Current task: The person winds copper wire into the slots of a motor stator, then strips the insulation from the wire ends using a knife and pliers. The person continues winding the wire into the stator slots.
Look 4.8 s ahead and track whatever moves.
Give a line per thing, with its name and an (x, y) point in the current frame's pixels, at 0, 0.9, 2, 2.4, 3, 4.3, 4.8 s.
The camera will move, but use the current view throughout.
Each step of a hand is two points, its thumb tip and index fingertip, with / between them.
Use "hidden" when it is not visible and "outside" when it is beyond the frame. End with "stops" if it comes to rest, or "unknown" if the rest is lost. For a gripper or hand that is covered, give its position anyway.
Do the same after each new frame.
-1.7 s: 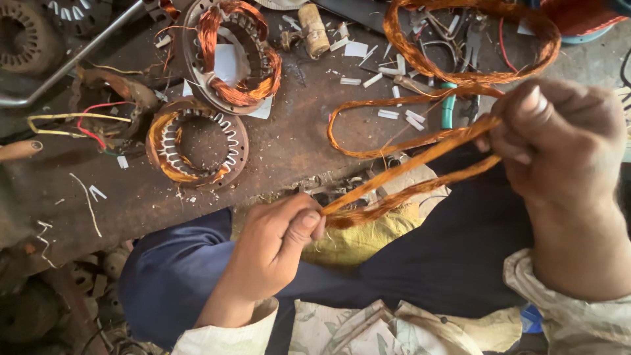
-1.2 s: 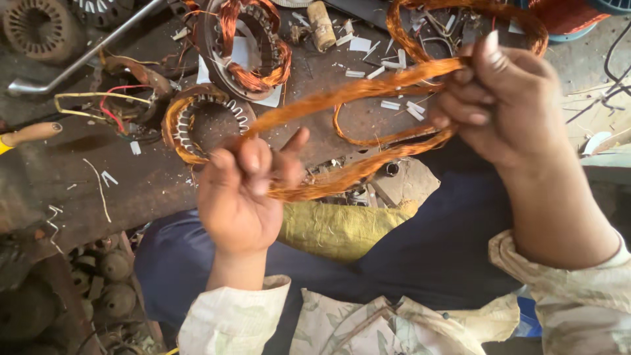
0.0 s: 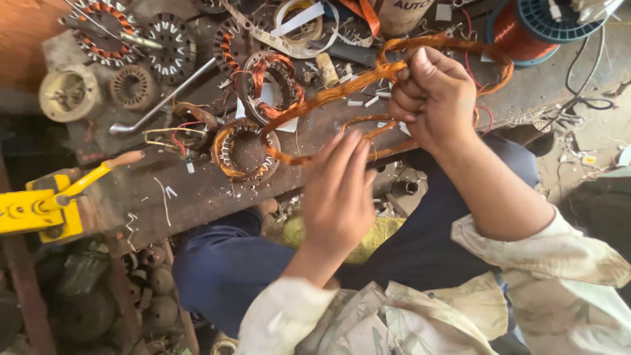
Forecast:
thick copper wire coil: (335, 116) (403, 110) (400, 121) (411, 218) (385, 199) (314, 187) (314, 169)
left hand: (368, 172)/(361, 144) (410, 174)/(395, 185) (402, 235)/(405, 210) (395, 238)/(388, 205) (298, 193)/(311, 148) (229, 163)/(229, 143) (225, 162)/(227, 145)
right hand: (425, 50)/(411, 75) (477, 15)/(470, 39) (479, 39)/(477, 67) (465, 207)/(442, 207) (455, 198)/(457, 177) (403, 218)/(395, 194) (361, 205)/(366, 176)

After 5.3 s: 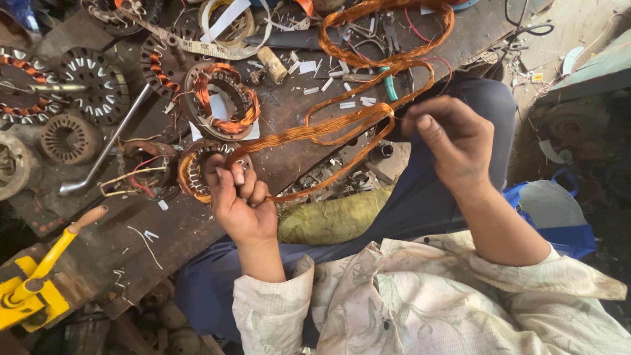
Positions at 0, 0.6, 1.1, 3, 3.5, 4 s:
thick copper wire coil: (311, 153) (337, 152) (353, 143) (361, 163) (364, 164) (366, 164)
left hand: (220, 170)/(216, 158) (277, 181)/(264, 160) (298, 181)/(304, 172) (310, 186)/(321, 184) (310, 190)/(322, 186) (313, 192)/(324, 189)
right hand: (420, 119)/(416, 110) (323, 174)/(297, 148) (339, 157)/(320, 135) unknown

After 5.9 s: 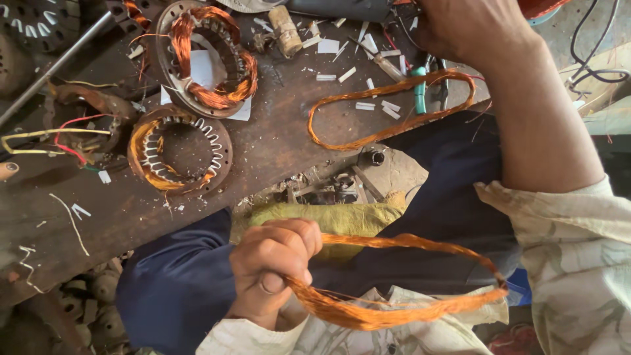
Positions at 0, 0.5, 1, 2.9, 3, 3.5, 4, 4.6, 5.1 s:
thick copper wire coil: (396, 281) (368, 294) (318, 304) (407, 282) (392, 245) (400, 186) (508, 126) (452, 151) (344, 117)
large black scissors: hidden (443, 19) (385, 81) outside stops
left hand: (268, 288)/(302, 273) (193, 279)/(247, 278) (181, 278)/(235, 287) (222, 235)/(255, 245) (225, 225)/(250, 230) (237, 204)/(267, 213) (305, 204)/(292, 176) outside/(328, 229) (228, 174)/(230, 144)

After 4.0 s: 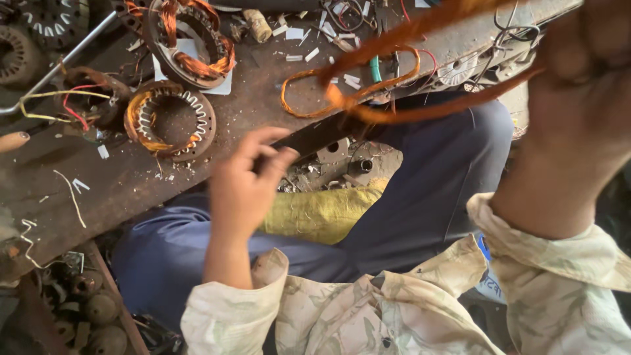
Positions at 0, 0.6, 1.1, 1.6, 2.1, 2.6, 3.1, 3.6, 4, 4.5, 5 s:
thick copper wire coil: (439, 64) (370, 38) (316, 79) (299, 73) (316, 97) (382, 153) (371, 67) (376, 108) (370, 117) (430, 63) (396, 79)
left hand: (291, 157)/(278, 136) (262, 149)/(288, 92) (223, 115)/(224, 94) (183, 133)/(195, 120) (223, 129)/(231, 114) (370, 147)/(382, 119) (270, 37)/(286, 27) (289, 64)/(310, 62) (340, 76)/(329, 42) (348, 126)/(343, 75) (318, 99)/(311, 76)
right hand: outside/(625, 66) (338, 109)/(350, 119) (333, 142)/(314, 120) (364, 79)/(370, 57) (570, 146)/(590, 122) (439, 226)/(425, 173) (580, 73)/(605, 59) (321, 153)/(315, 125) (345, 172)/(342, 140) (384, 94)/(358, 110) (367, 50)/(344, 46)

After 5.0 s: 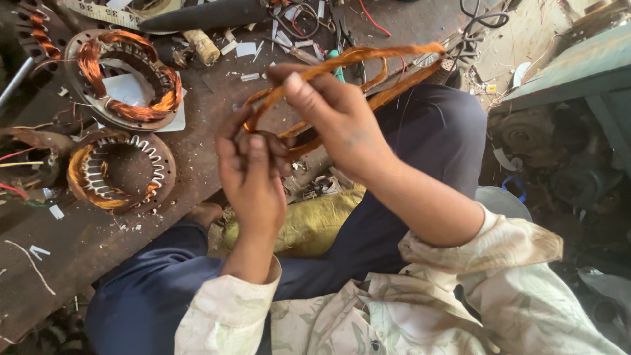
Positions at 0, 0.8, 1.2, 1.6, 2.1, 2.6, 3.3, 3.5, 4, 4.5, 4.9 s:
thick copper wire coil: (340, 101) (308, 68) (331, 78) (334, 75) (315, 94) (312, 93) (327, 102) (338, 114) (332, 161) (415, 129) (439, 153)
thin copper wire coil: (315, 91) (315, 91) (315, 91) (315, 91) (315, 91) (312, 89) (327, 102) (338, 114) (333, 162) (416, 129) (439, 154)
left hand: (260, 137)/(248, 110) (224, 100)/(207, 65) (267, 133)/(281, 119) (265, 121)/(267, 106) (253, 137)/(268, 128) (254, 141)/(267, 127) (326, 126)/(300, 59) (336, 158)/(331, 131) (327, 160)/(345, 167) (407, 265)/(406, 230) (467, 307)/(467, 244)
right hand: (297, 81)/(273, 74) (365, 39)/(366, 11) (409, 66)/(417, 53) (374, 46)/outside (403, 61)/(379, 32) (374, 54)/(378, 42) (367, 63)/(363, 40) (374, 60)/(363, 39) (317, 88)/(316, 64) outside outside

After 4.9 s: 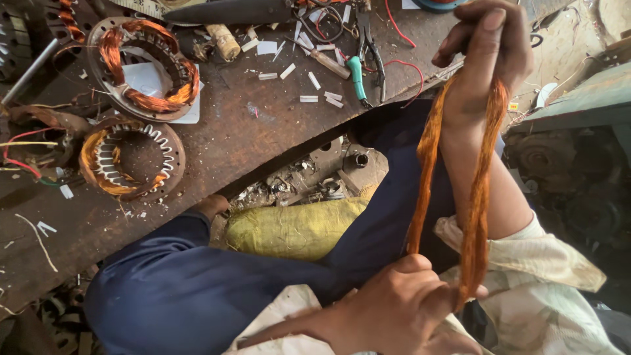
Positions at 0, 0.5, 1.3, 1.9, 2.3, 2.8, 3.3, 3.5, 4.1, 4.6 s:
thick copper wire coil: (456, 187) (385, 188) (219, 181) (260, 201) (291, 250) (372, 215) (399, 188) (391, 183) (351, 168) (350, 166)
thin copper wire coil: (456, 187) (373, 209) (204, 188) (256, 231) (313, 305) (409, 258) (450, 214) (436, 202) (379, 174) (378, 181)
left hand: (467, 347)/(474, 283) (361, 311)/(356, 276) (72, 293)/(129, 290) (111, 296)/(168, 291) (171, 339)/(212, 324) (390, 346)/(407, 310) (465, 307)/(432, 273) (463, 300)/(425, 273) (352, 193)/(344, 165) (343, 158)/(352, 181)
right hand: (500, 17)/(465, 21) (366, 85)/(355, 53) (400, 43)/(385, 46) (381, 128)/(359, 70) (405, 210)/(385, 177) (346, 118)/(353, 103) (376, 65)/(361, 58) (367, 66)/(353, 63) (339, 129)/(343, 116) (337, 141)/(340, 127)

